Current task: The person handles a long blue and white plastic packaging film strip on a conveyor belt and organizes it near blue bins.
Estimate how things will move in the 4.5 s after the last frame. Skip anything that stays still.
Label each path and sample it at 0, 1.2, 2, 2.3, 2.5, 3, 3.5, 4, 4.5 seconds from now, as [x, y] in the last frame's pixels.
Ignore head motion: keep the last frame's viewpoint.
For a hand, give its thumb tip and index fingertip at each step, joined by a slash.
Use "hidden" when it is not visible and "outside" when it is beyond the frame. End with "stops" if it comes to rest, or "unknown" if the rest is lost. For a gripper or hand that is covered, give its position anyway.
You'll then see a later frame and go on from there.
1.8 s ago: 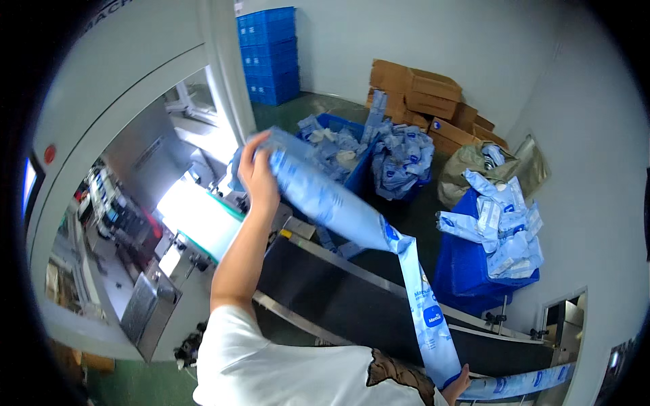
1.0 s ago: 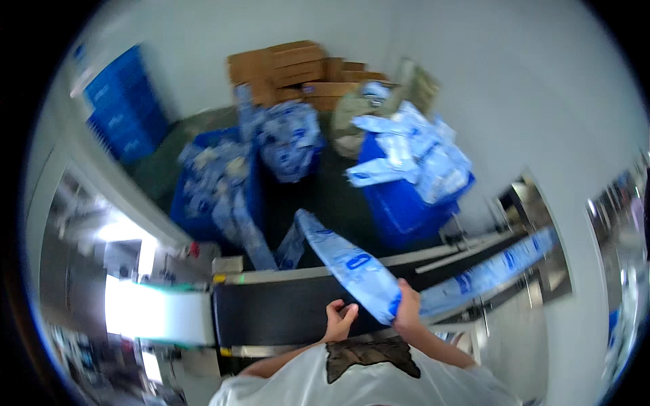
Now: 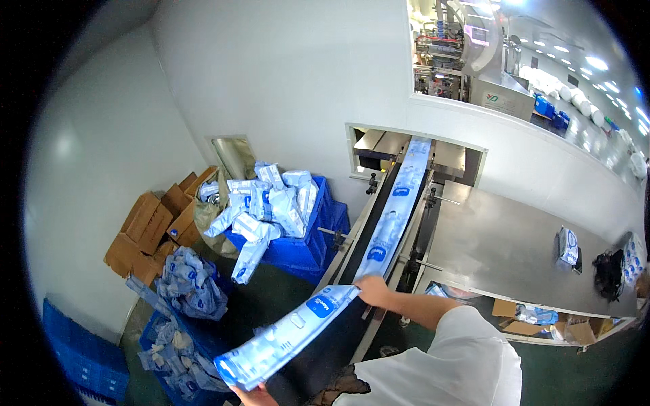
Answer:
long blue and white plastic packaging film strip: [335, 299] [355, 285] [339, 297] [338, 319] [340, 328] [350, 319] [346, 302] [325, 292] [341, 284]
left hand: [231, 388]/[236, 373] [269, 359]/[283, 360] [336, 310]/[327, 303] [320, 322]/[326, 322] [306, 331]/[318, 335] [308, 337]/[323, 341] [348, 313]/[369, 317] [274, 383]/[288, 381] [222, 334]/[222, 315]
right hand: [360, 293]/[358, 288] [379, 272]/[368, 263] [350, 316]/[354, 311] [354, 331]/[349, 320] [376, 286]/[356, 269] [381, 275]/[373, 270] [358, 301]/[346, 295] [365, 249]/[352, 234] [367, 288]/[357, 278]

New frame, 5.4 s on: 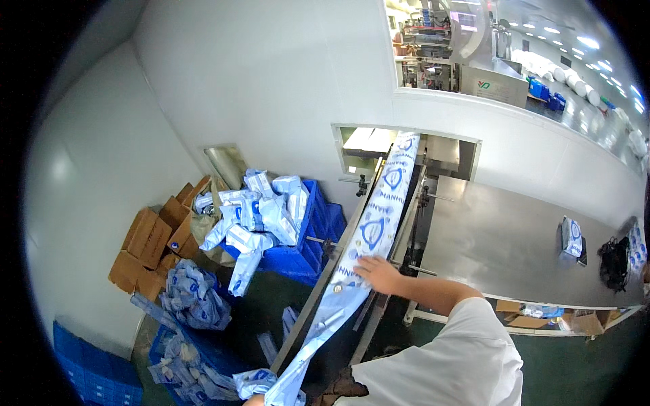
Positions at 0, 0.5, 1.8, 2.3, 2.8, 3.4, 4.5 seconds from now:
long blue and white plastic packaging film strip: [340, 299] [331, 305] [351, 305] [325, 307] [316, 322] [345, 279] [338, 295]
left hand: [273, 382]/[285, 381] [217, 361]/[243, 335] [266, 384]/[287, 377] [219, 334]/[225, 337] [296, 324]/[297, 317] [256, 362]/[261, 364] [311, 290]/[319, 295]
right hand: [372, 282]/[356, 267] [349, 312]/[340, 302] [371, 284]/[363, 272] [355, 295]/[356, 294] [323, 324]/[328, 322] [380, 239]/[374, 230] [345, 302]/[344, 295]

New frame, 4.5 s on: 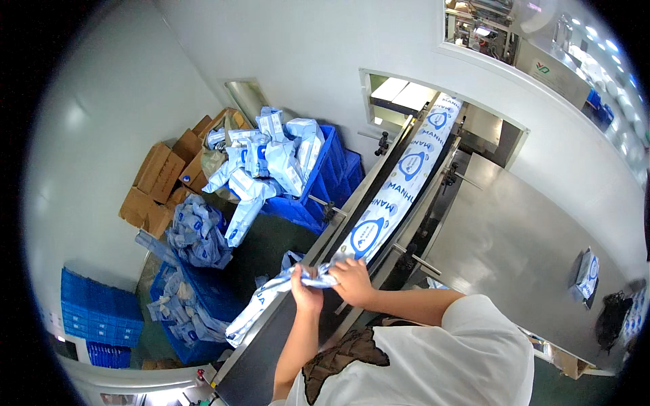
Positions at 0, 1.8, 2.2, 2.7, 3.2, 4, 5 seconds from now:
long blue and white plastic packaging film strip: [325, 274] [337, 238] [325, 257] [335, 289] [353, 254] [327, 284] [325, 248]
left hand: [296, 266]/[305, 271] [169, 330]/[178, 313] [299, 262]/[317, 250] [288, 286]/[295, 297] [253, 303]/[264, 311] [286, 276]/[292, 287] [200, 275]/[211, 279]
right hand: [332, 283]/[332, 275] [363, 233]/[365, 227] [345, 262]/[348, 257] [352, 285]/[335, 272] [384, 232]/[379, 225] [344, 281]/[341, 271] [381, 224]/[377, 215]

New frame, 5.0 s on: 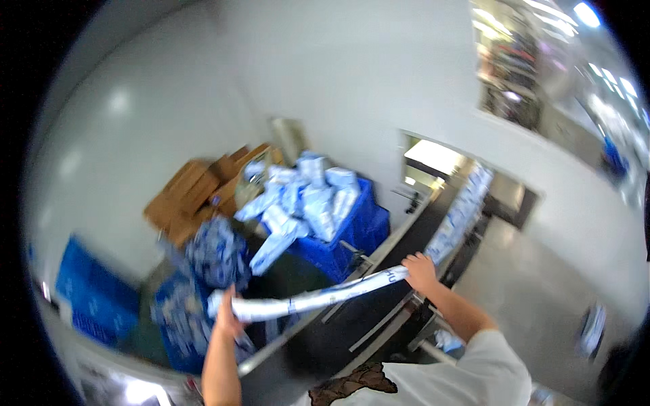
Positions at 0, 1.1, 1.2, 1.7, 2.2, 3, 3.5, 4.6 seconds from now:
long blue and white plastic packaging film strip: [355, 287] [309, 330] [338, 342] [335, 311] [364, 292] [382, 302] [370, 286] [388, 275]
left hand: [231, 285]/[240, 292] [318, 325]/[323, 331] [311, 327]/[315, 333] [256, 316]/[267, 320] [343, 294]/[357, 290] [296, 331]/[310, 324] [236, 320]/[248, 309] [307, 333]/[312, 325]
right hand: [408, 274]/[406, 266] [380, 319]/[364, 304] [401, 300]/[384, 284] [421, 271]/[417, 263] [395, 293]/[395, 284] [421, 266]/[416, 256] [395, 281]/[396, 274] [391, 292]/[384, 285]

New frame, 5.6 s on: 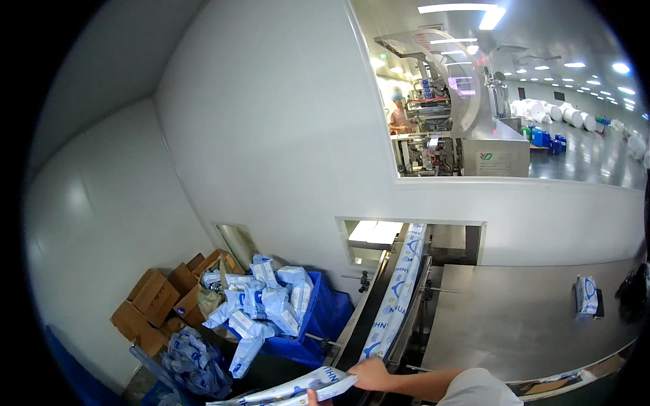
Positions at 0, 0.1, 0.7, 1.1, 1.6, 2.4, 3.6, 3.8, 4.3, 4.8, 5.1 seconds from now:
long blue and white plastic packaging film strip: [340, 381] [339, 384] [338, 387] [341, 378] [337, 382] [351, 380] [351, 404] outside [327, 392] [323, 402] outside
left hand: [308, 390]/[313, 382] [315, 387]/[317, 381] outside outside [314, 375]/[311, 367] outside outside outside outside [305, 396]/[314, 395] outside
right hand: [353, 382]/[355, 378] [353, 390]/[355, 385] [365, 370]/[357, 366] [369, 365]/[369, 362] [354, 392]/[363, 389] [376, 357]/[371, 352] [385, 363]/[380, 359] [383, 361]/[377, 355] [348, 382]/[356, 378] outside outside

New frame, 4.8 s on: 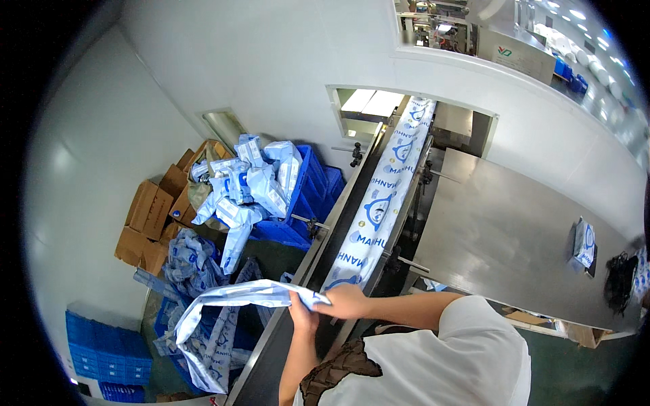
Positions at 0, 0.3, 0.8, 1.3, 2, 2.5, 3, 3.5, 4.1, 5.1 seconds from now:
long blue and white plastic packaging film strip: [310, 297] [318, 329] [322, 315] [284, 274] [293, 302] [289, 278] [310, 297] [312, 305] [288, 251] [325, 314]
left hand: [292, 290]/[301, 288] [286, 319]/[299, 309] [253, 333]/[268, 327] [288, 279]/[292, 270] [290, 303]/[302, 301] [237, 293]/[252, 287] [295, 291]/[314, 286] [274, 311]/[300, 300] [291, 276]/[306, 267] [266, 337]/[276, 328]
right hand: [315, 308]/[330, 304] [355, 322]/[334, 307] [366, 263]/[359, 254] [345, 266]/[353, 262] [356, 258]/[341, 241] [353, 256]/[358, 250] [328, 295]/[332, 285] [370, 248]/[355, 230] [325, 264]/[334, 256] [367, 260]/[355, 247]

